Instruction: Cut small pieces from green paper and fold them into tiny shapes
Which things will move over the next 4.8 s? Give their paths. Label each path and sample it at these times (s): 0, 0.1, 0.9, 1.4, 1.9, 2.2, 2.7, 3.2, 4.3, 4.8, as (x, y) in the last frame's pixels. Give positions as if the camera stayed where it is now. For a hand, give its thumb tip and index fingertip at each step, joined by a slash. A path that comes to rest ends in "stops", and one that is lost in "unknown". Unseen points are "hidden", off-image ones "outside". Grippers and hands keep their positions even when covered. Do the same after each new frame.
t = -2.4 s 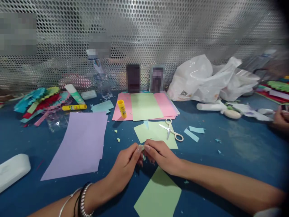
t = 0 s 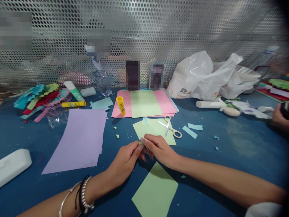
tiny folded green paper piece: (140, 143) (140, 144) (140, 142) (141, 144) (139, 150) (140, 153) (141, 149) (141, 147) stops
left hand: (143, 146)/(144, 157) (143, 145)/(145, 158) (140, 143)/(141, 157) (140, 142)/(140, 153) (140, 145)/(136, 158) (142, 147)/(135, 158) (140, 143)/(139, 159) (139, 143)/(139, 159) (139, 141)/(138, 153) (138, 141)/(134, 154)
right hand: (143, 139)/(148, 151) (143, 139)/(147, 151) (143, 139)/(148, 151) (141, 147)/(142, 157) (142, 166)/(143, 163) (141, 154)/(143, 156) (142, 147)/(146, 155) (142, 144)/(146, 154) (140, 148)/(144, 157) (139, 155)/(143, 156)

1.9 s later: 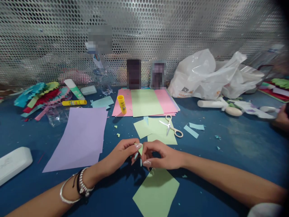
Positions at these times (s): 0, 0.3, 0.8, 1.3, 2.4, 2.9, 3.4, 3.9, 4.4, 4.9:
tiny folded green paper piece: (140, 149) (141, 153) (142, 148) (142, 146) (141, 146) (140, 146) (141, 148) (142, 145) (143, 143) (142, 140)
left hand: (141, 144)/(138, 157) (143, 147)/(136, 157) (141, 142)/(140, 159) (141, 142)/(140, 158) (140, 140)/(139, 152) (139, 141)/(135, 153) (142, 143)/(137, 154) (141, 144)/(141, 152) (140, 145)/(140, 149) (142, 144)/(143, 146)
right hand: (144, 165)/(144, 162) (142, 153)/(144, 156) (143, 146)/(148, 154) (144, 143)/(148, 153) (141, 147)/(145, 156) (140, 154)/(144, 155) (144, 153)/(143, 151) (147, 145)/(145, 147) (145, 143)/(143, 137) (144, 140)/(147, 141)

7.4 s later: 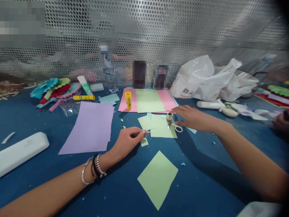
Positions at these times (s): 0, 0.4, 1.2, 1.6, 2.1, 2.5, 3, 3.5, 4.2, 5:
white-handled scissors: (172, 123) (173, 124) (172, 124) (171, 123) (149, 131) (148, 135) (148, 135) (154, 155) (156, 150) (156, 149)
tiny folded green paper piece: (146, 133) (142, 125) (137, 124) (137, 120) (133, 118) (137, 122) (138, 122) (139, 141) (142, 138) (144, 138)
left hand: (145, 132)/(148, 136) (142, 126)/(143, 125) (139, 123)/(139, 126) (136, 119)/(138, 120) (133, 118)/(133, 117) (137, 120)/(135, 126) (137, 120)/(135, 126) (145, 146)/(145, 143) (145, 141)/(148, 139) (147, 141)/(147, 137)
right hand: (176, 123)/(170, 114) (177, 125)/(170, 121) (182, 122)/(173, 121) (180, 121)/(174, 122) (151, 135)/(149, 136) (149, 144)/(144, 142) (149, 143)/(146, 143) (157, 164)/(154, 166) (159, 159)/(155, 159) (156, 159)/(158, 157)

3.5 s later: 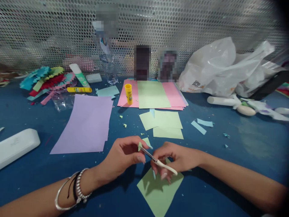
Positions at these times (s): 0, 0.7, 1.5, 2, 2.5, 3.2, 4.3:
white-handled scissors: (157, 161) (159, 154) (160, 153) (161, 158) (161, 157) (161, 157) (163, 156)
tiny folded green paper piece: (140, 146) (143, 142) (145, 142) (147, 145) stops
left hand: (147, 155)/(147, 150) (148, 146)/(150, 143) (149, 146)/(150, 141) (151, 151)/(149, 146) (152, 150)/(149, 146) (153, 150)/(152, 148) (153, 151)/(156, 151)
right hand: (162, 175)/(157, 175) (163, 169)/(159, 167) (160, 168)/(162, 164) (161, 169)/(161, 169) (161, 169)/(162, 169) (161, 171)/(164, 170) (163, 172)/(166, 171)

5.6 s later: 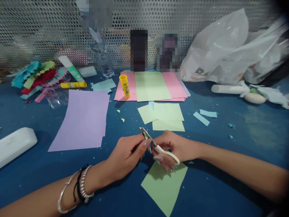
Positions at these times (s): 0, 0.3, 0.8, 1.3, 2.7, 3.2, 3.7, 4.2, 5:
white-handled scissors: (158, 148) (158, 148) (158, 150) (157, 151) (161, 151) (161, 155) (162, 157) (162, 155) (161, 153)
tiny folded green paper piece: (146, 136) (145, 137) (145, 139) (143, 141) (138, 138) (142, 143) (142, 145) (142, 144) (141, 142)
left hand: (147, 141)/(144, 155) (144, 144)/(145, 155) (144, 144)/(141, 158) (142, 144)/(138, 160) (136, 138)/(132, 155) (139, 143)/(136, 160) (139, 146)/(132, 162) (136, 146)/(137, 160) (138, 143)/(137, 159)
right hand: (156, 161)/(161, 161) (155, 164)/(158, 161) (155, 163)/(163, 161) (156, 163)/(163, 162) (161, 166)/(164, 163) (162, 169)/(163, 164) (161, 168)/(164, 164) (160, 166)/(164, 164) (162, 169)/(164, 163)

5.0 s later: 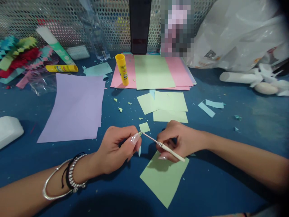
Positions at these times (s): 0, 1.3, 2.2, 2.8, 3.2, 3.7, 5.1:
white-handled scissors: (163, 146) (163, 146) (161, 143) (160, 143) (160, 142) (160, 142) (157, 157)
tiny folded green paper piece: (140, 134) (139, 132) (139, 128) (139, 129) (138, 127) (140, 128) hidden
left hand: (137, 135)/(135, 153) (136, 134)/(138, 152) (137, 131)/(134, 145) (137, 133)/(138, 147) (137, 131)/(139, 146) (139, 131)/(142, 146) (138, 161)/(147, 164)
right hand: (163, 163)/(165, 155) (164, 163)/(166, 156) (162, 158)/(164, 155) (159, 155)/(162, 153) (161, 159)/(159, 154) (159, 157)/(161, 153) (161, 154)/(159, 155)

